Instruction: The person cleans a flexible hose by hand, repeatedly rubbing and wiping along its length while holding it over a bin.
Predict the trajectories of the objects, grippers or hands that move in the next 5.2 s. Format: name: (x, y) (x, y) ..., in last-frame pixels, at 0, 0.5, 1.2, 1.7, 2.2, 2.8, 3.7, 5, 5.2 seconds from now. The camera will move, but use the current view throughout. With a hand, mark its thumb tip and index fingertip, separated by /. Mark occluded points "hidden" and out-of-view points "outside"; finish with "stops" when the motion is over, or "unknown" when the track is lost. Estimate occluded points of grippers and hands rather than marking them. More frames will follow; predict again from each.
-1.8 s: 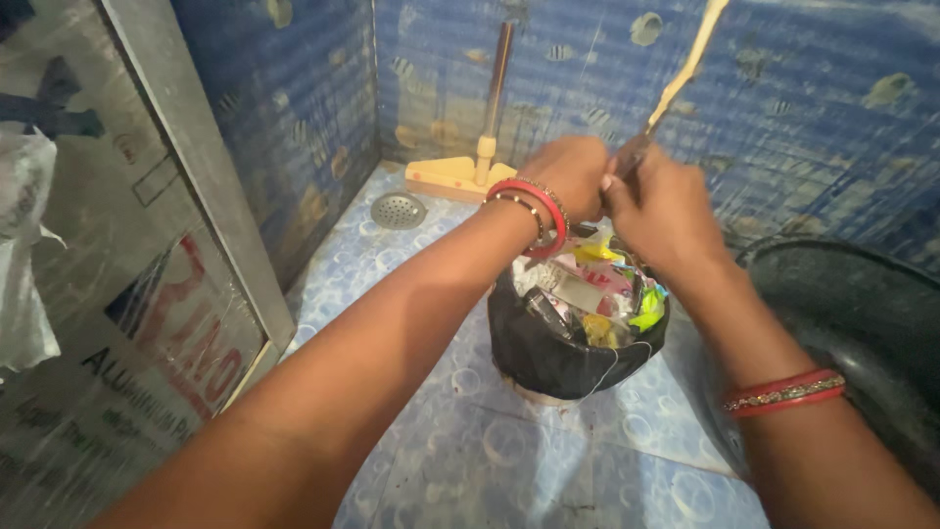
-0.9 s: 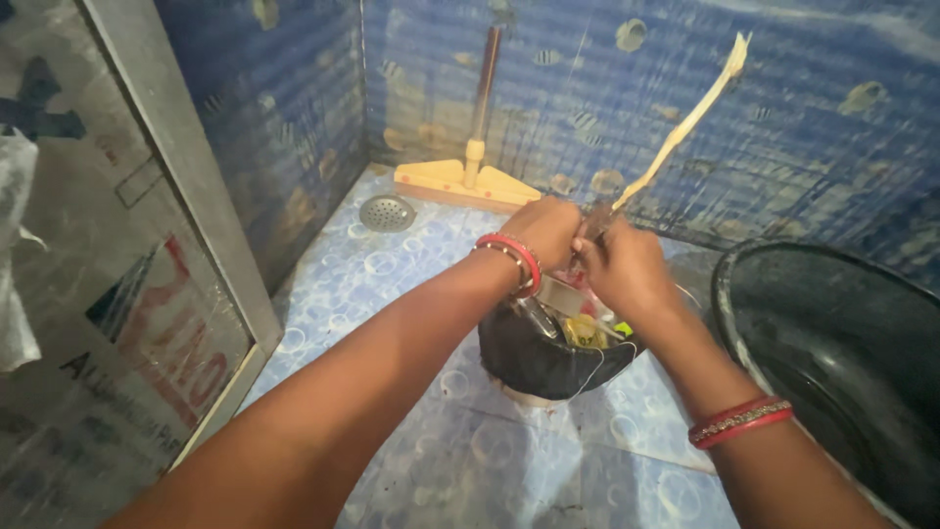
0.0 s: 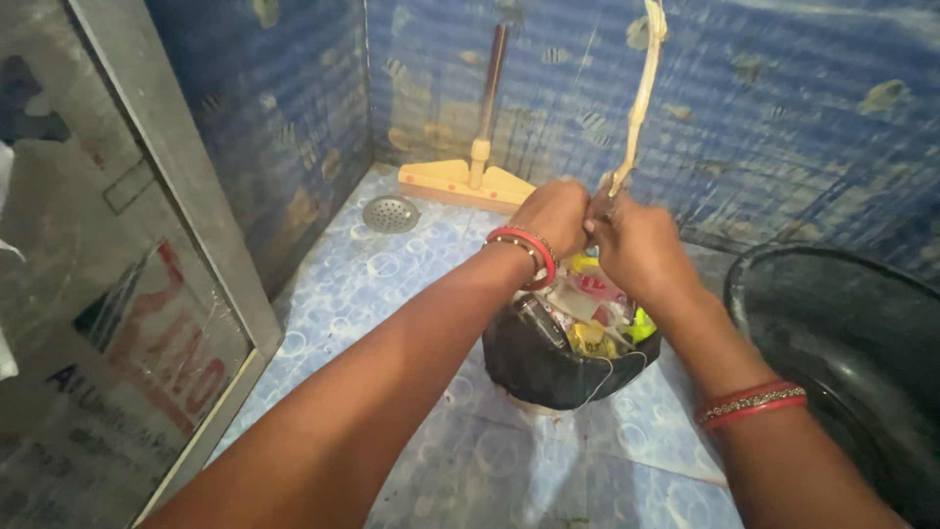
wooden stick: (611, 188) (610, 210) (674, 149) (631, 198) (618, 217) (664, 164) (648, 187) (645, 238) (652, 222)
left hand: (591, 228)/(581, 221) (589, 244)/(584, 236) (644, 205)/(632, 193) (612, 241)/(609, 231) (613, 251)/(610, 245) (635, 199)/(627, 199) (624, 235)/(618, 228) (631, 300)/(621, 285) (641, 285)/(627, 271)
right hand: (593, 223)/(596, 212) (591, 246)/(598, 233) (649, 183)/(662, 174) (612, 237)/(617, 222) (604, 247)/(611, 234) (639, 199)/(642, 189) (624, 226)/(633, 214) (629, 274)/(640, 262) (638, 259)/(645, 248)

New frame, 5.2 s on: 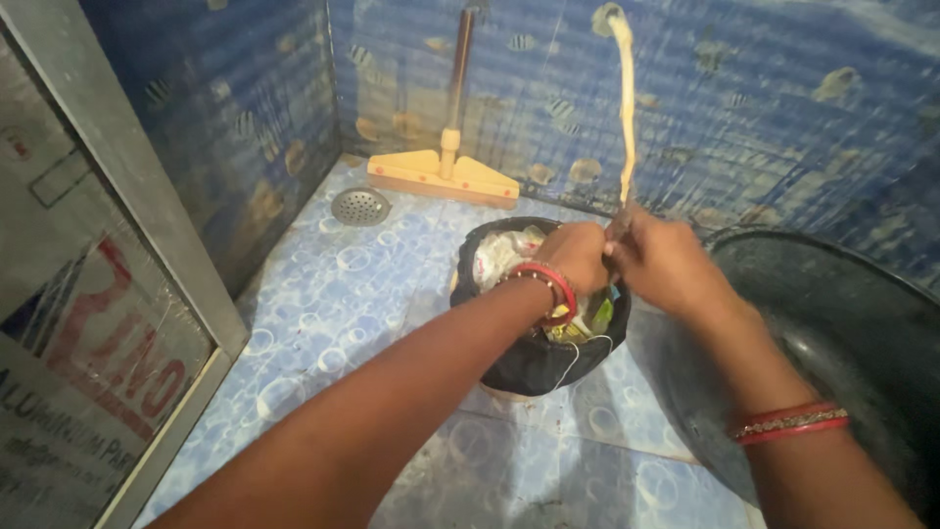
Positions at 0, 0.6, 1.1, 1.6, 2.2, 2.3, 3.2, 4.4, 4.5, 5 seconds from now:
wooden stick: (623, 209) (660, 160) (684, 125) (624, 188) (620, 171) (636, 149) (609, 216) (644, 163) (638, 167) (587, 216)
left hand: (613, 273)/(600, 259) (648, 236)/(633, 221) (659, 186)/(643, 170) (602, 247)/(596, 235) (607, 223)/(599, 217) (616, 202)/(608, 197) (507, 234)/(505, 231) (592, 189)/(603, 180) (593, 199)/(604, 190) (561, 246)/(555, 254)
right hand: (609, 247)/(616, 236) (641, 202)/(655, 186) (663, 151)/(681, 138) (607, 224)/(613, 213) (606, 207)/(612, 194) (618, 189)/(629, 176) (575, 236)/(574, 231) (593, 189)/(596, 191) (591, 199)/(586, 196) (543, 248)/(541, 243)

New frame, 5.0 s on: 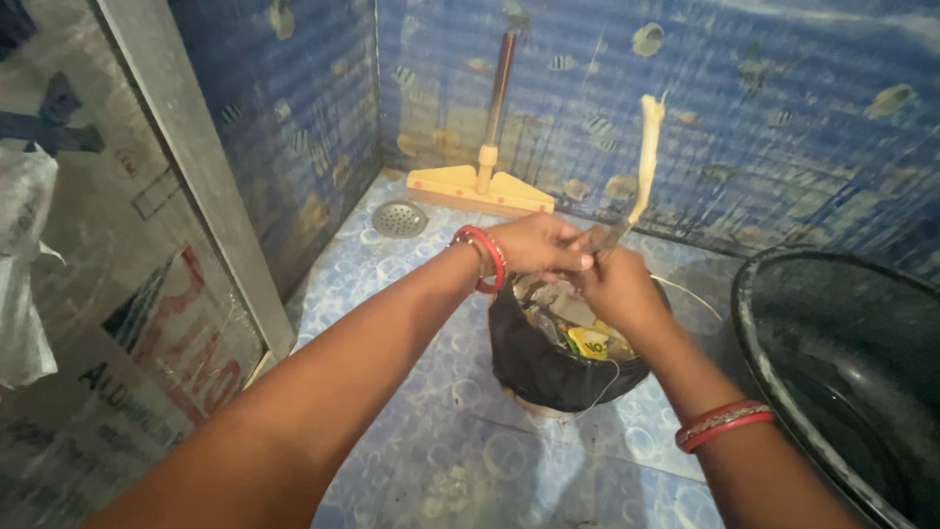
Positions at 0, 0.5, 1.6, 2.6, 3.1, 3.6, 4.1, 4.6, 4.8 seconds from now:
wooden stick: (617, 232) (655, 201) (663, 176) (659, 213) (672, 180) (667, 220) (676, 177) (677, 169) (666, 195)
left hand: (590, 261)/(585, 268) (617, 231)/(605, 234) (627, 207)/(597, 203) (624, 247)/(596, 237) (675, 207)/(644, 219) (647, 266)/(628, 271) (670, 214)/(646, 226) (664, 201)/(633, 202) (650, 225)/(627, 218)
right hand: (574, 262)/(572, 257) (609, 236)/(606, 240) (599, 206)/(601, 198) (598, 254)/(602, 235) (649, 223)/(649, 209) (631, 279)/(629, 262) (643, 241)/(646, 215) (642, 208)/(638, 187) (630, 232)/(625, 212)

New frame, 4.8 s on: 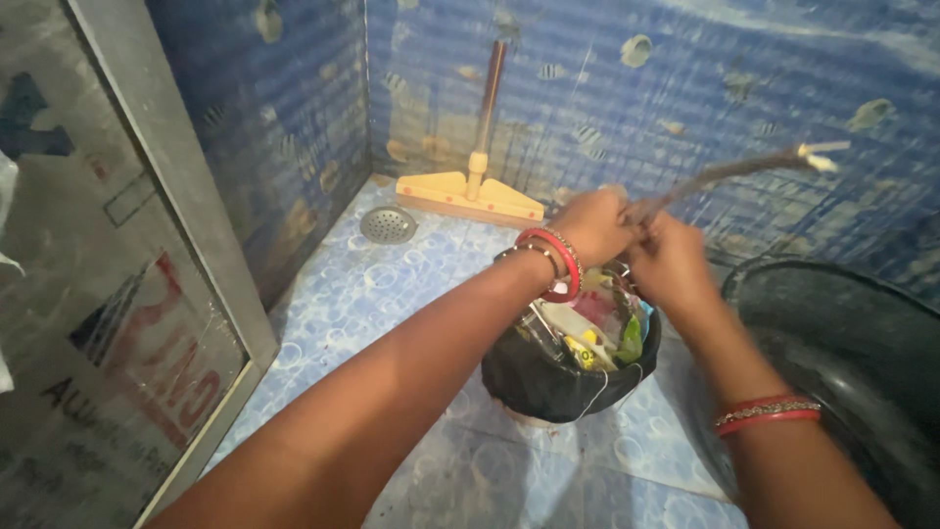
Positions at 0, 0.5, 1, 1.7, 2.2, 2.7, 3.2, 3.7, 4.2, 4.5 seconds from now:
wooden stick: (664, 201) (630, 242) (683, 164) (673, 231) (644, 225) (711, 182) (695, 214) (671, 258) (681, 230) (704, 199)
left hand: (648, 232)/(623, 225) (615, 270)/(603, 270) (682, 191)/(638, 202) (653, 265)/(629, 261) (644, 259)/(616, 258) (711, 215)/(674, 221) (685, 244)/(657, 245) (661, 290)/(640, 291) (671, 262)/(655, 261) (691, 231)/(665, 234)
right hand: (627, 239)/(622, 218) (613, 281)/(615, 269) (662, 202)/(663, 184) (636, 264)/(636, 256) (627, 267)/(626, 249) (686, 226)/(695, 209) (660, 253)/(657, 237) (642, 292)/(641, 285) (649, 271)/(650, 256) (671, 239)/(674, 222)

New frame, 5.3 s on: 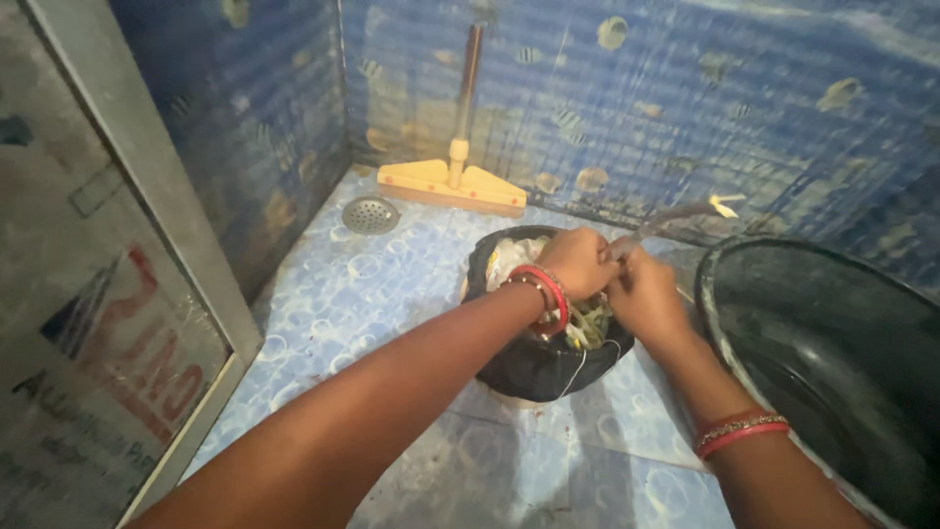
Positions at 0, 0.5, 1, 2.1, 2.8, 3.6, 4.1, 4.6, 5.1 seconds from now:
wooden stick: (629, 241) (668, 167) (643, 211) (630, 190) (635, 191) (634, 176) (611, 226) (646, 171) (630, 202)
left hand: (624, 268)/(600, 272) (661, 198)/(633, 202) (620, 234)/(609, 247) (598, 218)/(582, 216) (612, 214)/(593, 214) (597, 214)/(575, 212) (579, 264)/(551, 258) (609, 211)/(582, 199) (593, 239)/(567, 235)
right hand: (606, 272)/(608, 257) (640, 202)/(634, 182) (613, 242)/(619, 226) (593, 227)/(589, 206) (609, 227)/(608, 214) (575, 223)/(580, 204) (559, 264)/(563, 252) (580, 210)/(592, 190) (577, 249)/(578, 224)

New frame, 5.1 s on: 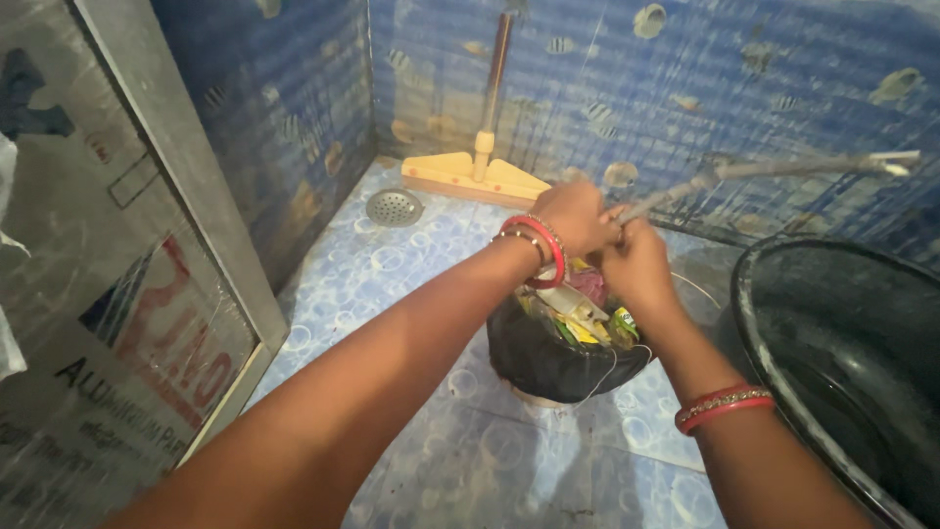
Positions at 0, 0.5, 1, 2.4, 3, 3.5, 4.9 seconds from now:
wooden stick: (655, 200) (677, 183) (654, 207) (698, 159) (670, 202) (669, 192) (657, 193)
left hand: (616, 236)/(589, 232) (648, 212)/(616, 207) (626, 250)/(606, 241) (691, 181)/(659, 181) (652, 241)/(631, 237) (656, 232)/(630, 226) (631, 225)/(606, 229)
right hand: (599, 246)/(601, 222) (611, 223)/(627, 198) (599, 256)/(601, 239) (656, 198)/(661, 174) (630, 248)/(624, 220) (629, 240)/(629, 219) (614, 230)/(616, 214)

